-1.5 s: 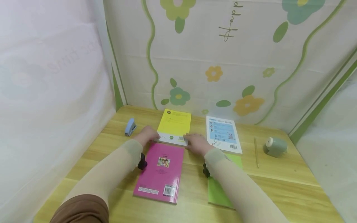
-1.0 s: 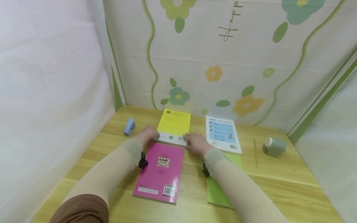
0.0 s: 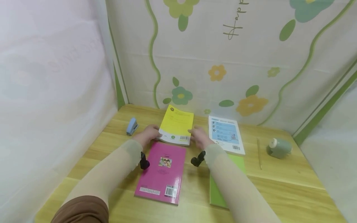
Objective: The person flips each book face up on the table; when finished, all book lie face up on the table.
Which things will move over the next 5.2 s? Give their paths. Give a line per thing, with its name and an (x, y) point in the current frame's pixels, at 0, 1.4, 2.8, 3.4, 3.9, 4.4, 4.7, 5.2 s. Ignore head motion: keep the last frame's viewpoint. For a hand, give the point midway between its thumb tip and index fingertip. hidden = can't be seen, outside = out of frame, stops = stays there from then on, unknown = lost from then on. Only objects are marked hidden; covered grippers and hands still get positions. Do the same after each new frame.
yellow book: (177, 125) (193, 122) (196, 117) (200, 112) (203, 113) (199, 115) (194, 114) (191, 110)
left hand: (160, 134) (170, 131) (171, 130) (180, 127) (187, 128) (179, 123) (173, 118) (172, 121)
right hand: (192, 129) (211, 116) (214, 109) (216, 105) (216, 104) (210, 101) (203, 103) (204, 114)

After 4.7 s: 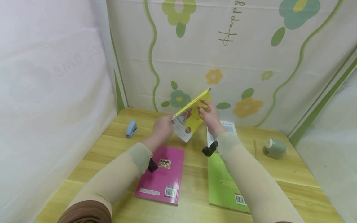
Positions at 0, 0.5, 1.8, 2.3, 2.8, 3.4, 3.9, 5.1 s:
yellow book: (192, 116) (190, 112) (182, 120) (180, 127) stops
left hand: (172, 120) (171, 123) (165, 132) (165, 137) (165, 137) (162, 138) (161, 140) (206, 141)
right hand: (201, 105) (202, 115) (194, 130) (193, 135) (194, 135) (194, 137) (195, 138) (239, 144)

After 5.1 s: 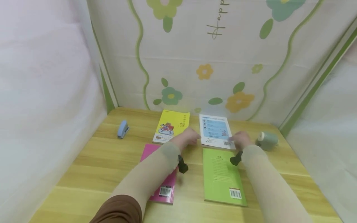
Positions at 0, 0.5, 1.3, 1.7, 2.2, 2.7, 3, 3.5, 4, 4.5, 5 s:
white book with blue back panel: (216, 131) (217, 131) (216, 131) (216, 131) (217, 129) (220, 128) (222, 130) (221, 132) (223, 132) (224, 128) (224, 123)
left hand: (199, 138) (204, 138) (205, 141) (206, 140) (205, 137) (204, 133) (202, 134) (200, 135) (198, 135) (197, 134) (200, 132)
right hand: (232, 139) (231, 142) (231, 142) (231, 141) (231, 139) (235, 133) (239, 129) (242, 127) (244, 123) (246, 118) (248, 114)

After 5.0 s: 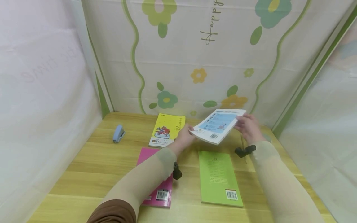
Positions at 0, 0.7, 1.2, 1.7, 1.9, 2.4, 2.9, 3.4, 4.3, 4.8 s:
white book with blue back panel: (219, 125) (224, 120) (222, 116) (221, 115) (222, 114) (215, 119) (214, 119) (213, 121) (211, 125) (212, 130)
left hand: (195, 134) (201, 131) (209, 130) (209, 126) (207, 128) (200, 127) (197, 127) (199, 130) (199, 135) (199, 139)
right hand: (241, 116) (244, 113) (244, 112) (239, 110) (237, 109) (228, 105) (225, 116) (229, 124) (226, 138) (227, 139)

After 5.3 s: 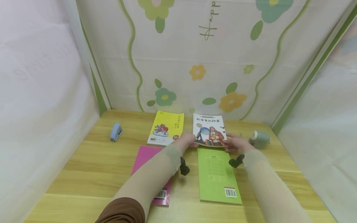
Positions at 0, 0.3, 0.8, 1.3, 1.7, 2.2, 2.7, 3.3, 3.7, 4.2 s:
left hand: (193, 139) (194, 140) (195, 142) (195, 140) (175, 132) (143, 150) (134, 166) stops
right hand: (225, 138) (226, 138) (224, 143) (224, 140) (200, 134) (172, 155) (168, 160) stops

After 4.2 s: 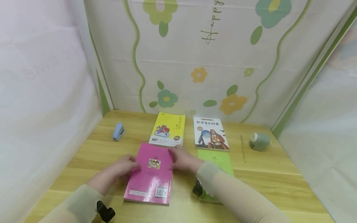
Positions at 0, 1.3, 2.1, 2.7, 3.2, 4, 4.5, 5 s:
pink book: (152, 172) (152, 171) (164, 152) (169, 146) (171, 146) (173, 147) (174, 146) (178, 145)
left hand: (137, 167) (131, 177) (144, 154) (150, 149) (152, 150) (158, 160) (163, 160) (161, 161)
right hand: (168, 160) (168, 155) (186, 134) (194, 126) (196, 128) (195, 126) (196, 125) (200, 123)

